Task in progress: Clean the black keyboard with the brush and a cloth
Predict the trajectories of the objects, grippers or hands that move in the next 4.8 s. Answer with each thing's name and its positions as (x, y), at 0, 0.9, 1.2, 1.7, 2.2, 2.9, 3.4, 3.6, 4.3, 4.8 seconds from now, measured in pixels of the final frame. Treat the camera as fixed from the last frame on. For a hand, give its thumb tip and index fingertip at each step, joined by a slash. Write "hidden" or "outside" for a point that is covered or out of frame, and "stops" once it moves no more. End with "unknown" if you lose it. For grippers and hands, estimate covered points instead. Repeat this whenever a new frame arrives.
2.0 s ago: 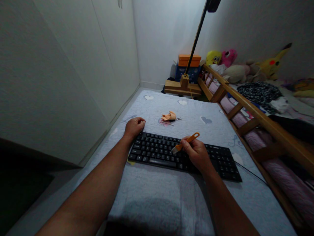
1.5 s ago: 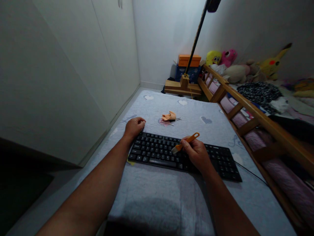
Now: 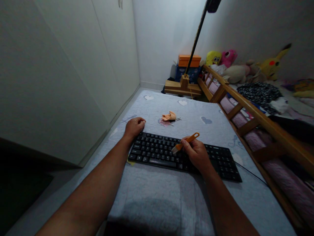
small orange cleaning brush: (186, 143) (190, 139) (193, 138) (183, 147) (184, 142) (190, 138) (183, 146) (182, 148) (186, 141) (188, 140)
right hand: (182, 141)/(180, 144) (187, 137)/(183, 140) (189, 136)/(185, 138) (179, 144)/(179, 151) (181, 141)/(178, 144) (187, 137)/(183, 139) (180, 144)/(178, 149) (178, 145)/(177, 150) (182, 140)/(179, 142) (185, 139)/(181, 140)

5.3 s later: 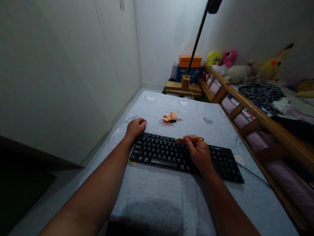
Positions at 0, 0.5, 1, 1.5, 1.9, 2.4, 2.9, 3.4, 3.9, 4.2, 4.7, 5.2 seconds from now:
small orange cleaning brush: (189, 140) (189, 141) (189, 141) (187, 142) (186, 143) (185, 145) (187, 141) (191, 139) (186, 143) (183, 145) (191, 139) (185, 144)
right hand: (186, 139)/(183, 140) (186, 140)/(182, 142) (185, 140)/(182, 143) (183, 141)/(180, 144) (182, 141)/(180, 145) (181, 143)/(179, 147) (184, 140)/(180, 142) (187, 138)/(184, 139) (183, 142)/(179, 144) (180, 144)/(177, 148) (187, 138)/(184, 140) (182, 143)/(179, 146)

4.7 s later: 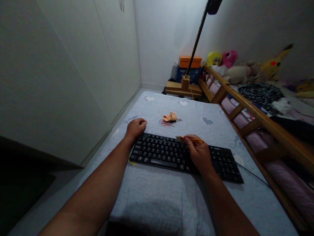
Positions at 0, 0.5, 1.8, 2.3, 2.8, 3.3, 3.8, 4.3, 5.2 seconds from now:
small orange cleaning brush: (190, 140) (185, 144) (190, 140) (183, 145) (188, 141) (189, 140) (187, 141) stops
right hand: (186, 138)/(183, 140) (182, 143)/(179, 146) (187, 138)/(183, 140) (179, 144)/(176, 146) (185, 139)/(181, 141) (186, 139)/(182, 140) (183, 141)/(180, 142) stops

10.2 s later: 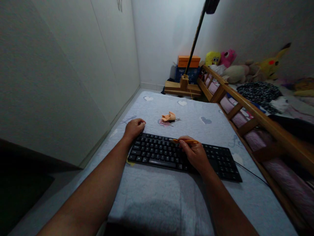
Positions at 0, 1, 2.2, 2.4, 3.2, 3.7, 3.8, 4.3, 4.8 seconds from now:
right hand: (181, 140)/(177, 142) (184, 139)/(180, 142) (182, 140)/(179, 144) (185, 138)/(183, 143) (182, 140)/(179, 143) (184, 139)/(181, 143) (179, 145)/(177, 149) (181, 140)/(178, 143) (184, 138)/(181, 140)

